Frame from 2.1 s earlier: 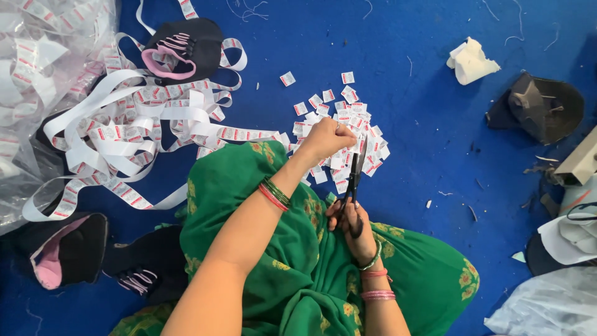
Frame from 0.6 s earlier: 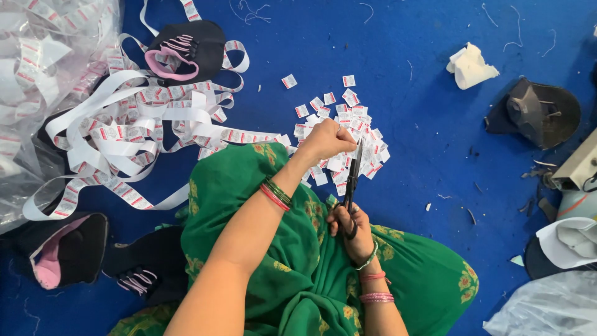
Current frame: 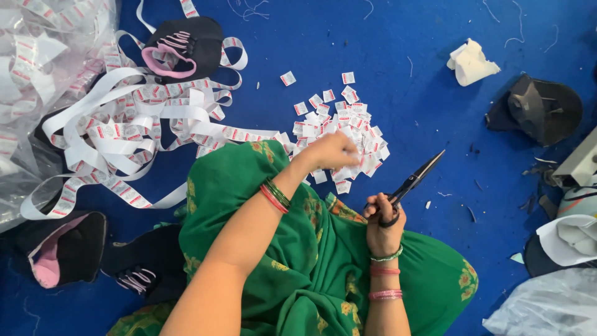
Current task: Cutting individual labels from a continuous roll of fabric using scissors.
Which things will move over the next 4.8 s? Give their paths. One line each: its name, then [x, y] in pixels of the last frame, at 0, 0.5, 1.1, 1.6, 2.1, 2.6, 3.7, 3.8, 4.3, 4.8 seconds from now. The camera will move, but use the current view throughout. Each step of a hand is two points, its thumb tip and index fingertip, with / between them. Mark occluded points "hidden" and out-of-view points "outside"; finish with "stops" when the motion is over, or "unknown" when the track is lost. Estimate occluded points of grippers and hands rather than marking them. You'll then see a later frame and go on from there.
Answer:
black scissors: [403, 190] [355, 186] [363, 184] [379, 183] [359, 185] [409, 190] [356, 185] [358, 185] [391, 185] [357, 181]
left hand: [355, 172]/[352, 171] [353, 140]/[354, 139] [355, 163]/[357, 160] [358, 141]/[357, 137] [358, 147]/[359, 145] [357, 184]/[357, 181] [358, 144]/[361, 139] stops
right hand: [384, 196]/[379, 197] [356, 205]/[337, 211] [360, 204]/[345, 211] [384, 202]/[358, 208] [347, 208]/[339, 212] [380, 201]/[377, 202] [344, 207]/[340, 212] [344, 207]/[340, 210] [389, 201]/[367, 203] [349, 206]/[338, 209]

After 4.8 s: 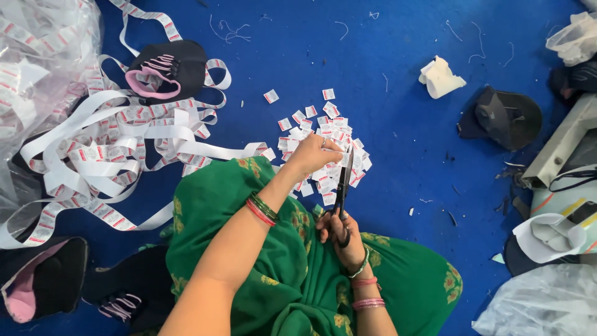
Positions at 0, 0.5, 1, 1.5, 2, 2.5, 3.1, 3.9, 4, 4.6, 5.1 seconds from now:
black scissors: [341, 191] [381, 198] [342, 197] [339, 198] [390, 200] [341, 195] [374, 196] [340, 195] [341, 195] [378, 199] [343, 200]
left hand: [340, 157]/[341, 153] [343, 199]/[344, 198] [338, 157]/[340, 155] [337, 161]/[336, 159] [337, 176]/[338, 175] [338, 160]/[340, 158] [344, 200]/[345, 199] [337, 159]/[339, 157] [338, 159]/[339, 157] [342, 209]/[341, 208] [338, 164]/[335, 164]
right hand: [335, 216]/[325, 219] [360, 208]/[358, 211] [344, 217]/[326, 221] [328, 220]/[324, 224] [374, 206]/[368, 207] [334, 220]/[323, 222] [356, 209]/[351, 212] [335, 220]/[325, 225] [335, 220]/[325, 224] [358, 211]/[356, 213] [346, 219]/[324, 224]

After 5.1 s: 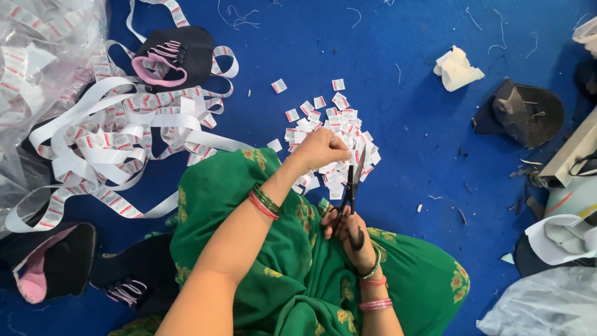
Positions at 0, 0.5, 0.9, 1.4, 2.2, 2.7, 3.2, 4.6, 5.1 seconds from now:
black scissors: [352, 194] [357, 192] [478, 206] [500, 215] [364, 191] [350, 189] stops
white printed label strip: [229, 145] [229, 146] [337, 173] [276, 136] [225, 119] stops
left hand: [348, 157]/[345, 157] [343, 160]/[343, 156] [323, 185]/[328, 164] [149, 89]/[130, 54] [352, 147]/[351, 145] [345, 147]/[346, 146] [341, 152]/[342, 153] [348, 153]/[347, 149] [346, 152]/[345, 149]
right hand: [353, 214]/[331, 218] [344, 212]/[339, 217] [448, 222]/[444, 224] [462, 221]/[466, 226] [375, 205]/[349, 212] [352, 207]/[331, 215] [336, 211]/[331, 217] stops

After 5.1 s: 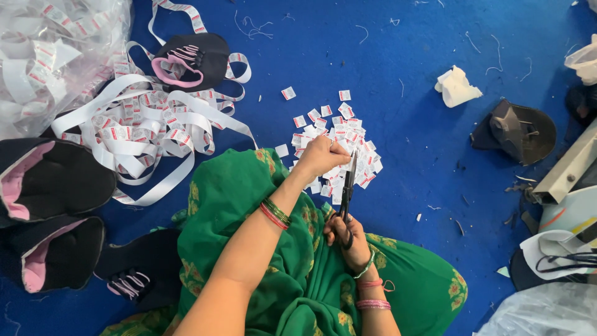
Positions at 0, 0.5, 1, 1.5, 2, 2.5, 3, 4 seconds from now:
black scissors: [347, 194] [356, 197] [373, 193] [349, 196] [393, 199] [351, 198] stops
left hand: [349, 160]/[348, 157] [350, 173]/[351, 170] [350, 161]/[350, 158] [349, 161]/[349, 158] [352, 199]/[351, 198] [348, 157]/[348, 155] [350, 167]/[350, 165] [350, 162]/[354, 158]
right hand: [337, 218]/[330, 224] [339, 217]/[333, 220] [381, 211]/[359, 217] [343, 218]/[333, 223] [369, 211]/[365, 214] [354, 215]/[333, 223] [341, 216]/[335, 223] [347, 217]/[332, 223]

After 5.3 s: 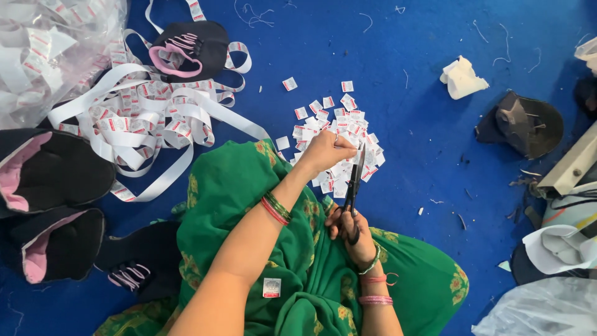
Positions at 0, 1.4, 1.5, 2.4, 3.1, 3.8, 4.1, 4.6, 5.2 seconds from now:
black scissors: [353, 189] [356, 191] [355, 190] [400, 194] [353, 192] [373, 189] [359, 193] [352, 193] [358, 193]
white printed label strip: [238, 121] [239, 126] [240, 129] [239, 134] [244, 126] stops
left hand: [355, 153]/[354, 150] [351, 145]/[351, 143] [354, 151]/[354, 148] [354, 177]/[354, 171] [354, 153]/[353, 151] [355, 155]/[356, 152] [345, 141]/[344, 142] [353, 154]/[350, 154] [354, 162]/[352, 162]
right hand: [347, 212]/[335, 217] [357, 208]/[334, 217] [354, 211]/[334, 216] [378, 202]/[373, 203] [346, 213]/[335, 218] [379, 205]/[348, 209] [360, 210]/[333, 214] [346, 212]/[332, 214] [342, 210]/[337, 216]

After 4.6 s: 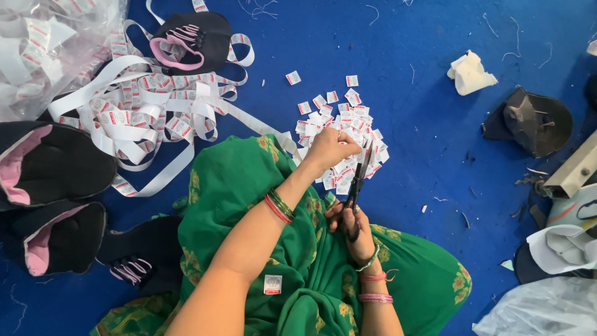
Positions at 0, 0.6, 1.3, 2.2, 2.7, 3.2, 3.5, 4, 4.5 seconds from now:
black scissors: [355, 189] [361, 189] [355, 190] [400, 192] [356, 189] [355, 189] [388, 190] [358, 191] [353, 191]
white printed label strip: [248, 119] [249, 118] [250, 121] [231, 133] [228, 134] stops
left hand: [358, 151]/[355, 151] [359, 158]/[356, 159] [356, 147]/[355, 147] [357, 180]/[356, 179] [359, 149]/[359, 147] [357, 151]/[357, 149] [363, 192]/[362, 190] [356, 148]/[357, 145] [356, 152]/[356, 149]
right hand: [350, 208]/[335, 210] [346, 207]/[340, 212] [356, 208]/[330, 218] [380, 200]/[373, 204] [356, 208]/[335, 214] [344, 210]/[336, 213] [369, 203]/[360, 210] [364, 207]/[335, 214] [342, 210]/[335, 214]

